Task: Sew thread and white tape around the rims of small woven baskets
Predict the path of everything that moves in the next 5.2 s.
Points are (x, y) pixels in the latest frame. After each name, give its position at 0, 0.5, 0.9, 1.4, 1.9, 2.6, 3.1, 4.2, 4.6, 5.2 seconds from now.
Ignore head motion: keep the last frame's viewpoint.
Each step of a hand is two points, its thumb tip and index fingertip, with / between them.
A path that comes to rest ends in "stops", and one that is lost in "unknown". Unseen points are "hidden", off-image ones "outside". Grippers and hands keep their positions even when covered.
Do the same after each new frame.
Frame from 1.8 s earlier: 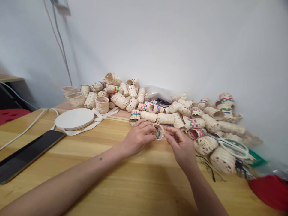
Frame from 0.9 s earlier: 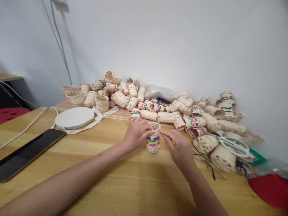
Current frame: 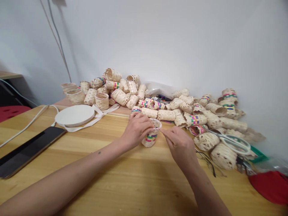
small woven basket with colored bands and taped rim: (151, 134) (150, 134) (152, 134) (151, 134) (151, 135) (152, 134) (152, 134) (158, 128) (160, 133) (160, 133)
sewing needle with thread: (161, 130) (161, 130) (161, 131) (162, 130) (161, 130) (162, 130) (161, 131) (166, 128) (160, 141) (164, 133)
left hand: (156, 128)/(153, 130) (156, 128)/(153, 130) (157, 129)/(153, 133) (155, 129)/(153, 131) (157, 130)/(154, 132) (159, 131)/(155, 133) (158, 129)/(155, 132) (156, 134)/(158, 137) (158, 139)/(162, 141) (158, 138)/(163, 140)
right hand: (166, 133)/(160, 133) (164, 133)/(161, 135) (166, 134)/(161, 136) (167, 133)/(162, 134) (168, 133)/(163, 135) (170, 133)/(165, 134) (169, 134)/(166, 137) (168, 129)/(163, 128) (162, 139)/(161, 141) (165, 132)/(163, 134)

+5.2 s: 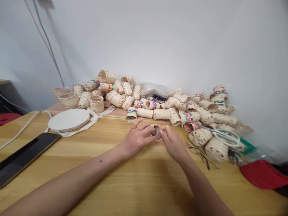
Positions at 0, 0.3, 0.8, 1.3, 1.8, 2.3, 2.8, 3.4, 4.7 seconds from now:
small woven basket with colored bands and taped rim: (155, 132) (154, 131) (153, 131) (154, 129) (150, 129) (151, 129) (150, 129) (150, 130) (153, 134)
sewing needle with thread: (159, 132) (155, 137) (157, 134) (159, 130) (154, 134) (155, 134) (155, 133) (155, 133) (162, 129)
right hand: (160, 130)/(158, 133) (156, 135)/(155, 135) (159, 134)/(158, 136) (158, 131)/(160, 131) (155, 133)/(157, 134) (156, 132)/(157, 134) (156, 131)/(157, 132) (156, 132)/(157, 132) (163, 127)/(164, 128)

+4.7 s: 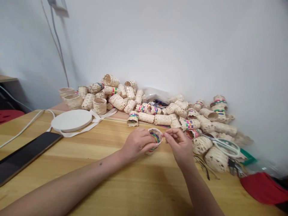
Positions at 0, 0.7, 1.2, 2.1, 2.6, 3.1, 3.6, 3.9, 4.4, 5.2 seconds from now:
small woven basket with colored bands and taped rim: (154, 139) (152, 138) (149, 133) (145, 129) (145, 129) (145, 127) (146, 128) (147, 128) (144, 128) (144, 129)
white-handled scissors: (222, 145) (222, 145) (222, 145) (219, 143) (224, 145) (218, 184) (197, 192) (188, 194) (167, 180) (150, 161)
sewing needle with thread: (163, 135) (172, 129) hidden hidden hidden hidden hidden hidden hidden hidden
left hand: (158, 145)/(156, 144) (156, 148)/(154, 148) (151, 147)/(149, 147) (145, 138)/(147, 138) (146, 143)/(143, 145) (149, 141)/(146, 137) (152, 140)/(148, 137) (150, 139)/(148, 139) (145, 139)/(147, 141) (143, 141)/(145, 145)
right hand: (164, 133)/(166, 134) (174, 130)/(172, 130) (183, 144)/(179, 143) (220, 146)/(215, 140) (225, 144)/(220, 138) (207, 182)/(202, 166) (188, 186)/(175, 168) (178, 179)/(166, 167) (159, 162)/(160, 172) (149, 151)/(153, 157)

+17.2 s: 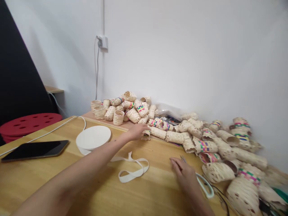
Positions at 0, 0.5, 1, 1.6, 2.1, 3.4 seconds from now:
small woven basket with purple and green bands: (146, 133) (159, 145) (172, 155) (168, 157) (169, 160) (168, 162)
left hand: (143, 135)/(151, 132) (157, 138)/(156, 143) (163, 152)/(168, 142) (173, 173)/(169, 148) (175, 178)/(171, 148) (173, 178)/(171, 155)
right hand: (174, 160)/(170, 160) (171, 165)/(175, 149) (171, 166)/(176, 150) (177, 165)/(179, 150) (175, 168)/(176, 153) (170, 168)/(172, 155)

